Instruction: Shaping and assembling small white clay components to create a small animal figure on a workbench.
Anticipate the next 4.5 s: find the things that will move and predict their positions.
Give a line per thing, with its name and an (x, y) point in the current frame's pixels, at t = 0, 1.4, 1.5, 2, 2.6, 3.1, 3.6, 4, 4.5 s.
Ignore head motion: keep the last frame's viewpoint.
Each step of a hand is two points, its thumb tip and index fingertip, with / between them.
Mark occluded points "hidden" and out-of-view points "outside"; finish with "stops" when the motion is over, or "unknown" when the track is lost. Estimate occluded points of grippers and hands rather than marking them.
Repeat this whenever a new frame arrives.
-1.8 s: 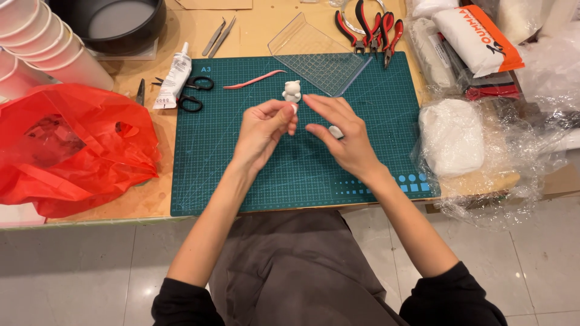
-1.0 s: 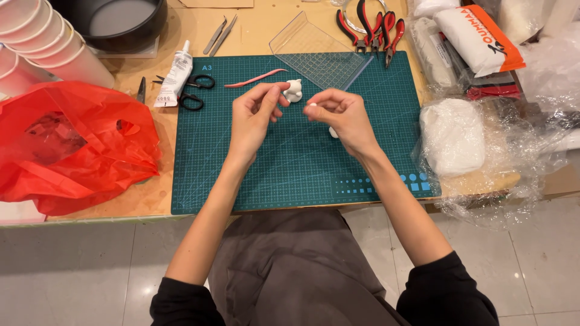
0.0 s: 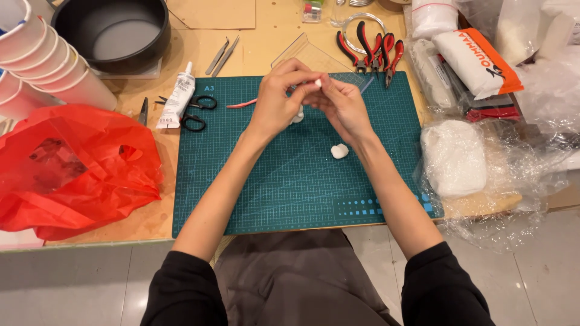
tiny white clay piece: (318, 82) (309, 94) (309, 97) (311, 98) (307, 97) (311, 92) (314, 95) (314, 96) (326, 81)
left hand: (316, 86)/(320, 73) (303, 93)/(311, 80) (303, 92)/(311, 80) (312, 98)/(308, 93) (313, 100)/(304, 94) (310, 96)/(312, 85) (312, 100)/(313, 86) (311, 99)/(312, 91) (293, 106)/(281, 61)
right hand: (327, 77)/(309, 86) (314, 95)/(302, 84) (314, 96)/(305, 88) (320, 92)/(302, 100) (329, 84)/(306, 97) (324, 89)/(305, 95) (324, 93)/(313, 97) (322, 96)/(308, 96) (334, 84)/(324, 75)

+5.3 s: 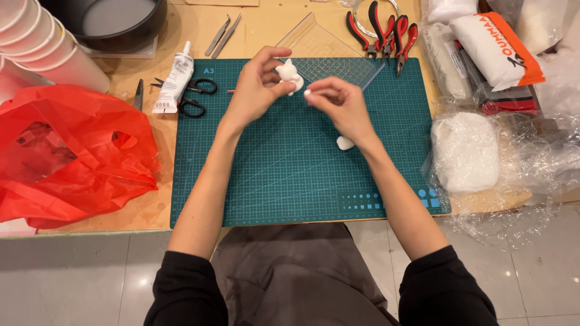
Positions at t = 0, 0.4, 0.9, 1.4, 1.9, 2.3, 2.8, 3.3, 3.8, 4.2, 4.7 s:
white clay animal figure: (289, 75) (296, 77) (298, 80) (298, 81) (300, 84) (298, 81) stops
left hand: (295, 87)/(291, 53) (299, 88)/(296, 63) (300, 92)/(303, 68) stops

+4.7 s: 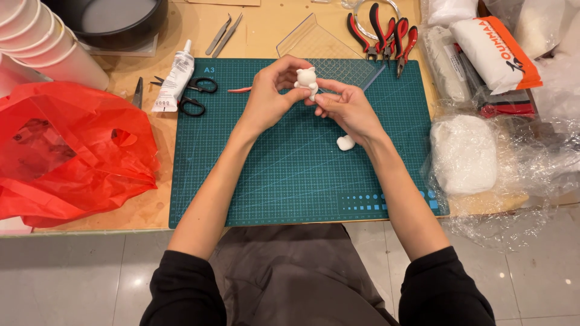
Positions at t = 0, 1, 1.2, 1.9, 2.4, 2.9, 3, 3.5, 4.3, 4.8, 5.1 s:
white clay animal figure: (306, 81) (308, 80) (308, 81) (307, 92) (308, 94) (305, 97) (305, 97) (306, 96) (308, 93) (340, 73) (336, 74)
left hand: (309, 91)/(311, 68) (310, 91)/(313, 68) (311, 91)/(313, 68) (310, 101)/(312, 81) (309, 98)/(312, 84) (288, 99)/(305, 77) (288, 100)/(306, 77) (289, 102)/(306, 78) (295, 97)/(305, 73) (322, 95)/(316, 79) (320, 89)/(315, 80)
right hand: (317, 97)/(309, 80) (316, 100)/(308, 98) (315, 102)/(309, 100) (314, 102)/(310, 81) (311, 108)/(308, 84) (308, 106)/(306, 86) (307, 106)/(305, 86) (308, 107)/(306, 86) (308, 104)/(308, 87) (339, 82)/(334, 71) (332, 84)/(329, 70)

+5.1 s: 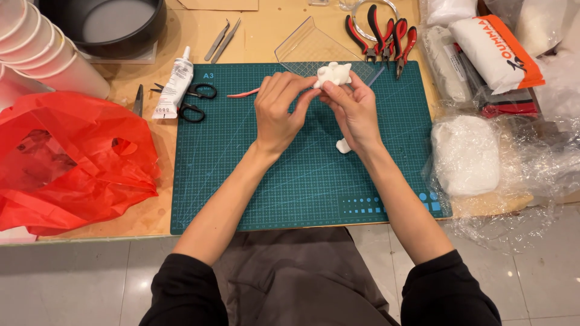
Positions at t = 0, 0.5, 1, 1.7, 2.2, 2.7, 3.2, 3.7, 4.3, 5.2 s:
right hand: (330, 84)/(327, 70) (327, 84)/(325, 73) (327, 83)/(334, 67) (331, 81)/(334, 68) (329, 84)/(331, 71) (328, 85)/(326, 75) (331, 82)/(336, 60) (326, 86)/(333, 63) (324, 87)/(337, 61) (331, 85)/(331, 65)

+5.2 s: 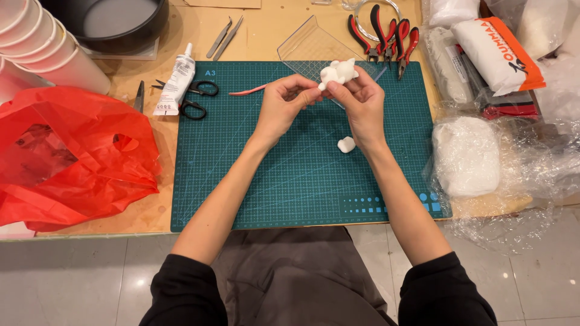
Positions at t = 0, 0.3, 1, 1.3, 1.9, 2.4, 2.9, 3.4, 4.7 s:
white clay animal figure: (339, 72) (339, 72) (331, 78) (331, 77) (333, 76) (329, 79) (327, 81) (307, 92) (302, 86)
left hand: (317, 91)/(319, 90) (317, 89)/(318, 85) (313, 84)/(312, 77) (309, 84)/(314, 76) (309, 84)/(308, 75) (313, 85)/(308, 82) (304, 80)/(304, 67) (307, 99)/(308, 83) (300, 93)/(302, 69)
right hand: (333, 84)/(333, 64) (332, 84)/(336, 61) (322, 91)/(332, 61) (324, 91)/(328, 62) (325, 89)/(334, 58) (320, 92)/(331, 62) (321, 94)/(331, 72) (305, 108)/(308, 74) (303, 115)/(308, 76)

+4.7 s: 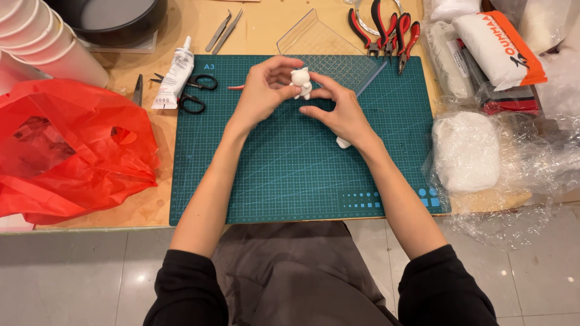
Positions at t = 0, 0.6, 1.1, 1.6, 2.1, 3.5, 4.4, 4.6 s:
white clay animal figure: (302, 82) (331, 66) (330, 69) stops
left hand: (300, 90)/(303, 64) (313, 84)/(308, 69) (314, 81)/(311, 75) (315, 83)/(315, 74) (314, 83)/(313, 76) (311, 78)/(310, 80) (313, 82)/(307, 76) (311, 80)/(310, 74)
right hand: (303, 112)/(308, 72) (326, 79)/(324, 67) (324, 83)/(321, 70) (325, 82)/(318, 71) (325, 81)/(319, 73) (322, 90)/(322, 65) stops

